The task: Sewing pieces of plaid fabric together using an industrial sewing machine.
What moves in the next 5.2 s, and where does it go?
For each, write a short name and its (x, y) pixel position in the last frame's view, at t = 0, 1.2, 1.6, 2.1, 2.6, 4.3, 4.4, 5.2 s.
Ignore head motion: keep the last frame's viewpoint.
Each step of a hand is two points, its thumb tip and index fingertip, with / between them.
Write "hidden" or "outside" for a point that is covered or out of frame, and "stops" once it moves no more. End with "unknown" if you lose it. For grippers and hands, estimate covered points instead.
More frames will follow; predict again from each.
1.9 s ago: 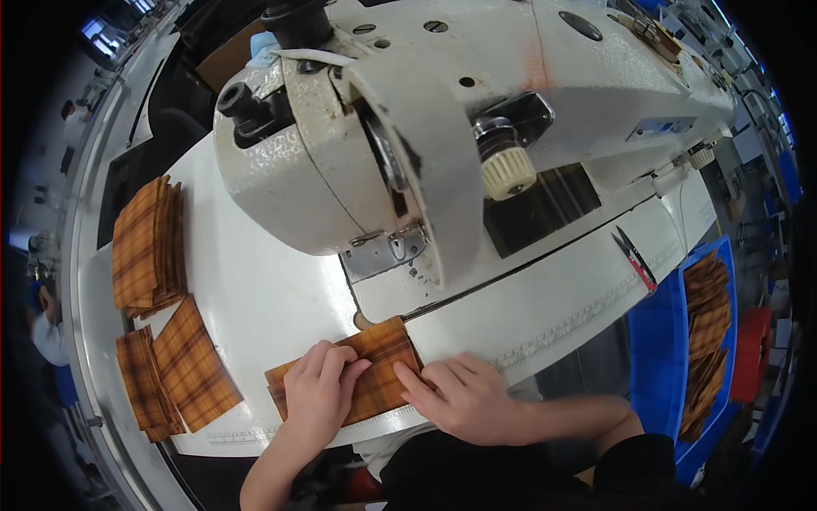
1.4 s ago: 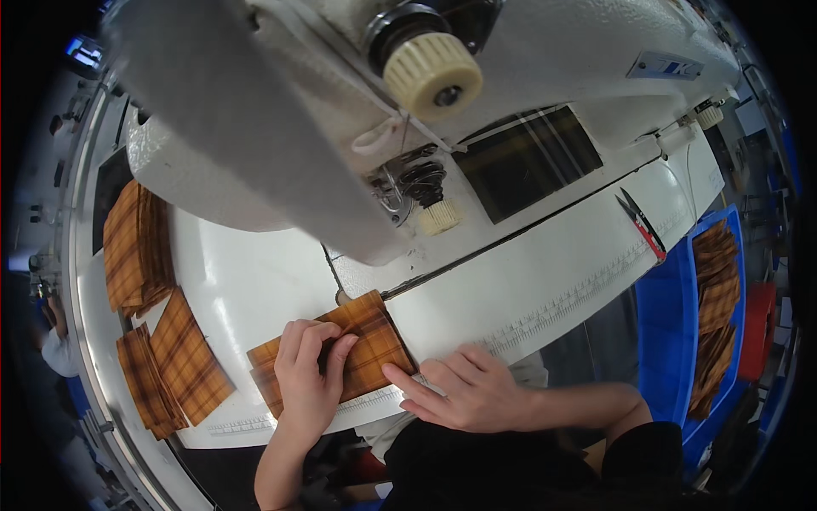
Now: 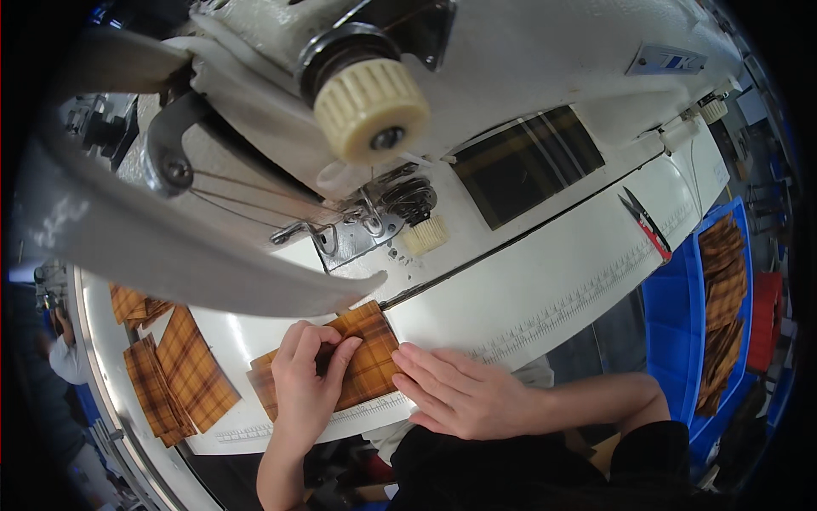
orange plaid fabric piece: (334, 362) hidden hidden hidden hidden (338, 365) (323, 360) (269, 338)
left hand: (349, 340)/(336, 342) (352, 289)/(357, 268) (358, 296)/(370, 272) (338, 285)/(347, 259) (334, 273)/(337, 253) (366, 357)/(385, 317) (363, 350)/(382, 311) (361, 289)/(364, 282)
right hand: (418, 413)/(406, 373) (406, 333)/(406, 275) (416, 329)/(437, 300) (428, 292)/(436, 260) (429, 283)/(431, 252) (424, 386)/(414, 317) (422, 380)/(413, 309) (405, 320)/(452, 294)

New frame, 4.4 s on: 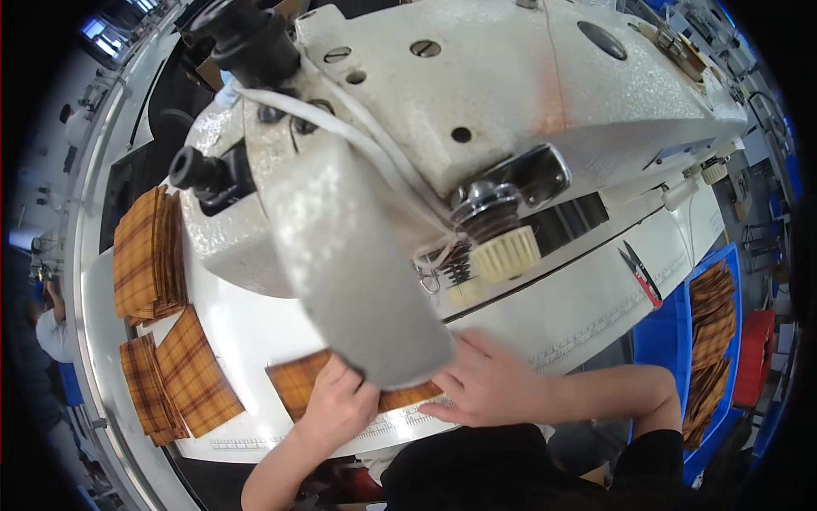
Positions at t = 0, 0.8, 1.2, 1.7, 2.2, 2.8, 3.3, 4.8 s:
orange plaid fabric piece: (334, 381) (282, 355) (279, 351) (303, 344) (336, 328) (301, 337) (400, 316) (324, 325)
left hand: (371, 374)/(394, 339) (374, 316)/(378, 311) (363, 313)/(376, 297) (286, 329)/(289, 311) (268, 327)/(269, 290) (371, 339)/(397, 303) (372, 352)/(408, 323) (295, 314)/(286, 294)
right hand: (427, 405)/(425, 341) (415, 350)/(459, 328) (423, 338)/(464, 316) (415, 365)/(384, 334) (422, 393)/(405, 319) (445, 384)/(426, 338) (460, 345)/(445, 330) (454, 302)/(465, 295)

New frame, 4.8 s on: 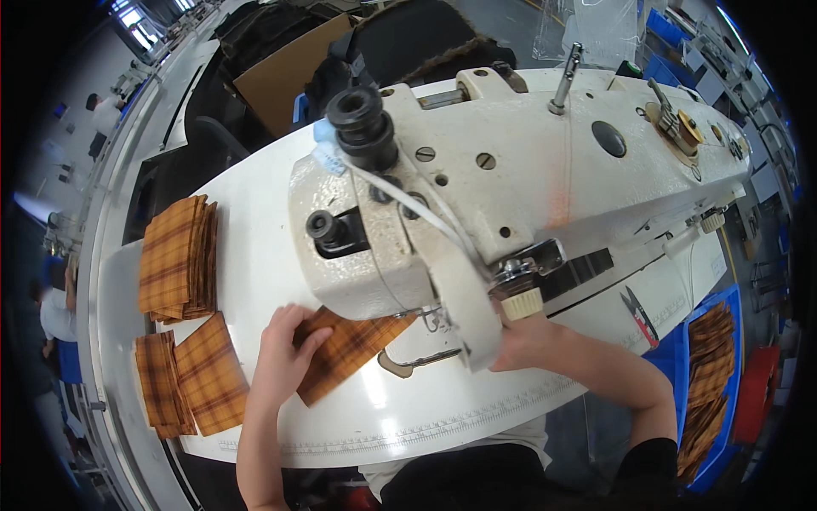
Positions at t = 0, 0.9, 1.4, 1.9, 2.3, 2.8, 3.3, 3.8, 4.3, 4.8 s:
orange plaid fabric piece: (347, 345) (375, 408) (387, 436) (387, 441) (394, 440) (399, 441) (400, 442) (411, 441) (414, 469) (465, 429)
left hand: (321, 332)/(314, 313) (339, 409)/(335, 402) (348, 439)/(344, 428) (351, 449)/(348, 437) (356, 451)/(352, 440) (360, 451)/(355, 441) (364, 453)/(357, 441) (393, 455)/(358, 410) (400, 440)/(414, 413) (433, 460)/(439, 451)
right hand: (469, 334)/(480, 329) (424, 398)/(414, 389) (439, 418)/(433, 421) (443, 423)/(434, 424) (448, 417)/(430, 410) (453, 419)/(435, 414) (454, 420)/(436, 416) (448, 430)/(432, 421) (422, 447)/(411, 431) (472, 398)/(471, 391)

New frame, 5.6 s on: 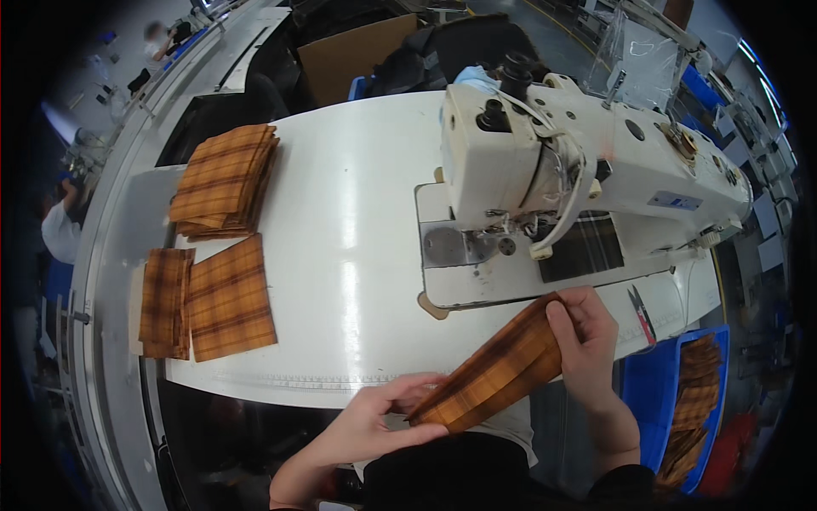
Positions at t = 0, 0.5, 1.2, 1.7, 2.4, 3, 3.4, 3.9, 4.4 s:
orange plaid fabric piece: (495, 367) (151, 298) (160, 298) stops
orange plaid fabric piece: (231, 300) (231, 300) (229, 296) (122, 276) (396, 355) (393, 341) (402, 340) (409, 343) (412, 341)
left hand: (443, 431)/(443, 373) (152, 341)/(139, 318) (253, 335)/(250, 323) (84, 306)/(91, 289) (414, 427)/(418, 389) (342, 353)/(322, 349) (412, 333)/(410, 325) (410, 328)/(403, 323) (412, 330)/(403, 324)
right hand: (546, 310)/(542, 303) (496, 343)/(483, 310) (378, 378)/(363, 350) (288, 373)/(264, 334) (463, 405)/(440, 380) (453, 364)/(451, 340) (437, 401)/(443, 356) (436, 408)/(446, 364) (435, 409)/(444, 367)

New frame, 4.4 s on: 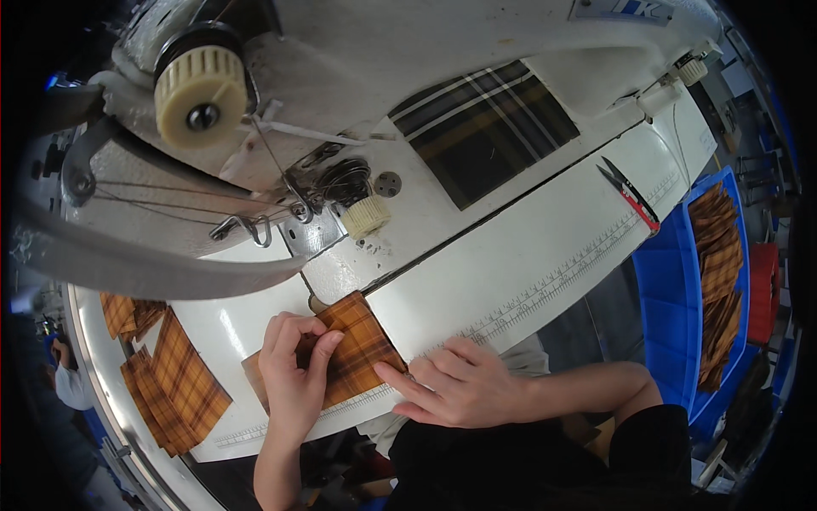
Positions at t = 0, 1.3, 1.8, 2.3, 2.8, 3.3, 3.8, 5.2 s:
orange plaid fabric piece: (332, 356) (313, 333) hidden hidden hidden hidden (263, 310) (237, 325)
left hand: (336, 334)/(321, 334) (361, 345)/(357, 304) (342, 293)/(339, 276) (327, 277)/(333, 269) (335, 302)/(344, 277) (317, 264)/(311, 238) (272, 293)/(258, 280) (325, 314)/(344, 269)
right hand: (402, 407)/(384, 366) (410, 397)/(394, 341) (393, 330)/(383, 270) (392, 321)/(410, 286) (405, 287)/(414, 258) (405, 272)/(402, 237) (404, 293)/(381, 265) (399, 325)/(385, 276)

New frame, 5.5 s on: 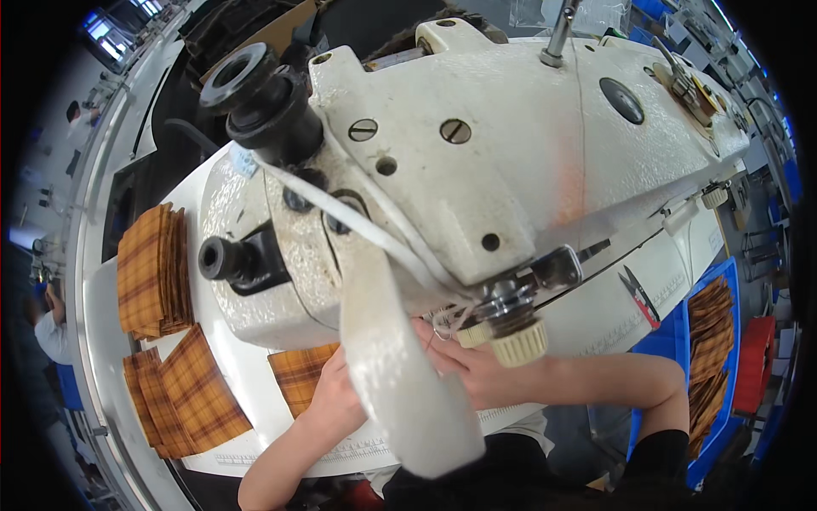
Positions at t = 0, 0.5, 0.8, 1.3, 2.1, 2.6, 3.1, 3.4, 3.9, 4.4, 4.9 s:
orange plaid fabric piece: (310, 372) (296, 374) (290, 376) (289, 374) (330, 357) (350, 351) (296, 366) (256, 367) (201, 365) (162, 362) (146, 420)
left hand: (393, 364)/(406, 333) (386, 352)/(393, 326) (380, 339)/(385, 331) (377, 341)/(383, 328) (270, 353)/(272, 332) (378, 368)/(408, 337) (370, 356)/(395, 332) (376, 336)/(387, 322) (340, 309)/(333, 283) (143, 382)/(149, 387) (236, 425)/(228, 416)
right hand: (430, 380)/(426, 345) (433, 362)/(458, 341) (431, 360)/(464, 343) (433, 355)/(460, 338) (439, 409)/(424, 352) (465, 381)/(451, 350) (463, 351)/(461, 339) (453, 329)/(455, 317) (455, 333)/(457, 314) (467, 314)/(459, 307) (412, 408)/(381, 402)

